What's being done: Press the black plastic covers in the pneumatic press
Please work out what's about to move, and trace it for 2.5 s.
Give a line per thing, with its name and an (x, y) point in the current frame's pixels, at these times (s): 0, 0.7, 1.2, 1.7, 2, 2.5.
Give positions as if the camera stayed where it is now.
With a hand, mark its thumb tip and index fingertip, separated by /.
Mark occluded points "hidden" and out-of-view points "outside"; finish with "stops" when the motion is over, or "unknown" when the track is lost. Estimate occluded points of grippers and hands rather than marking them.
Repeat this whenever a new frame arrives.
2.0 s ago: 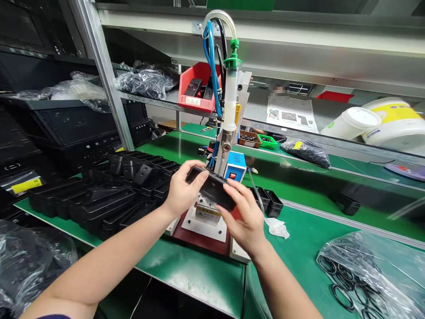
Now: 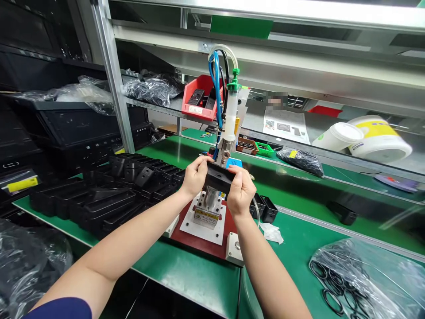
black plastic housing: (220, 178) (239, 281) (235, 250) (244, 255) (246, 260) (249, 248)
white wiping cloth: (272, 233) (272, 233) (262, 240) (247, 270) (299, 251) (305, 256)
left hand: (206, 162)/(214, 165) outside/(240, 298) (250, 283)/(238, 265) (263, 299)/(251, 278) (264, 299)/(248, 274) (254, 280)/(247, 243)
right hand: (239, 175)/(227, 173) (268, 241)/(253, 231) (271, 252)/(262, 241) (268, 274)/(259, 262) (303, 254)/(299, 248) (261, 293)/(264, 261)

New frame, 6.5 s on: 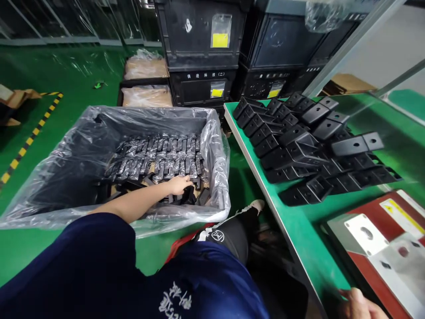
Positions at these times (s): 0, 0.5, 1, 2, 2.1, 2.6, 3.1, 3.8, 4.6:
ribbed black plastic cover: (189, 191) (193, 173) outside hidden hidden hidden hidden hidden hidden
left hand: (187, 192)/(192, 185) (195, 173)/(191, 174) unknown

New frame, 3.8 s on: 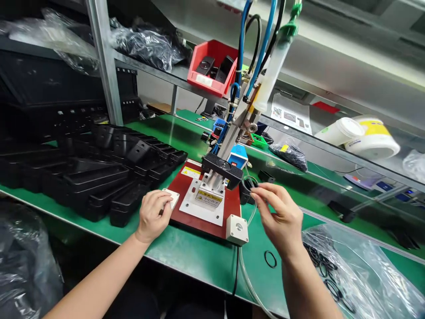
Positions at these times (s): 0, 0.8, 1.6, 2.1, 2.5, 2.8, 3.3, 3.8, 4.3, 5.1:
left hand: (169, 202)/(173, 201) (166, 201)/(170, 201) (168, 200)/(172, 200) (165, 197)/(168, 194) stops
right hand: (257, 195)/(253, 192) (237, 194)/(238, 183) (240, 233)/(241, 228) unknown

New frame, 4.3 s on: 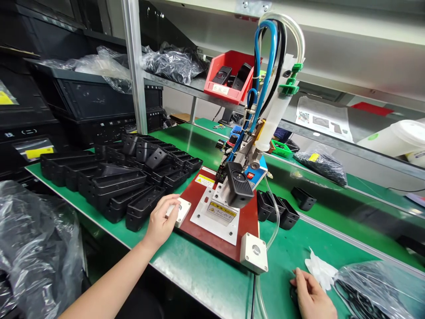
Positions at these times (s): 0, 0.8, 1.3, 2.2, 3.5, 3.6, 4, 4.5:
left hand: (176, 206)/(180, 205) (176, 206)/(180, 205) (176, 206)/(180, 205) (177, 206)/(180, 205) (172, 207)/(176, 204) (176, 206)/(180, 203) (228, 190)/(236, 166) (233, 191)/(240, 175)

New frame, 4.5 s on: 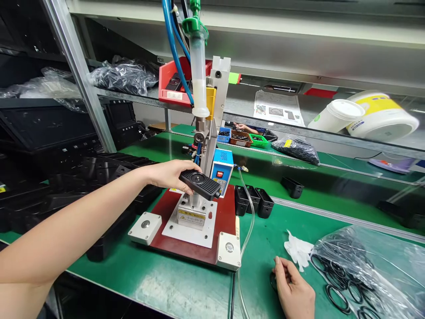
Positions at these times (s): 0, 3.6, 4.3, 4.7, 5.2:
black plastic housing: hidden outside (163, 275) (196, 181) (199, 180)
right hand: (275, 261)/(275, 264) outside (188, 275)/(193, 248) (191, 192)/(205, 170) (201, 177)/(205, 171)

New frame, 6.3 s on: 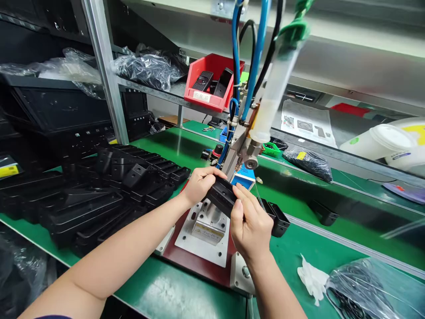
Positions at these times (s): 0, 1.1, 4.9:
black plastic housing: (224, 196) (229, 267) hidden
left hand: (214, 178)/(225, 181) (212, 250)/(216, 232) outside
right hand: (237, 202)/(231, 188) (256, 279)/(254, 256) unknown

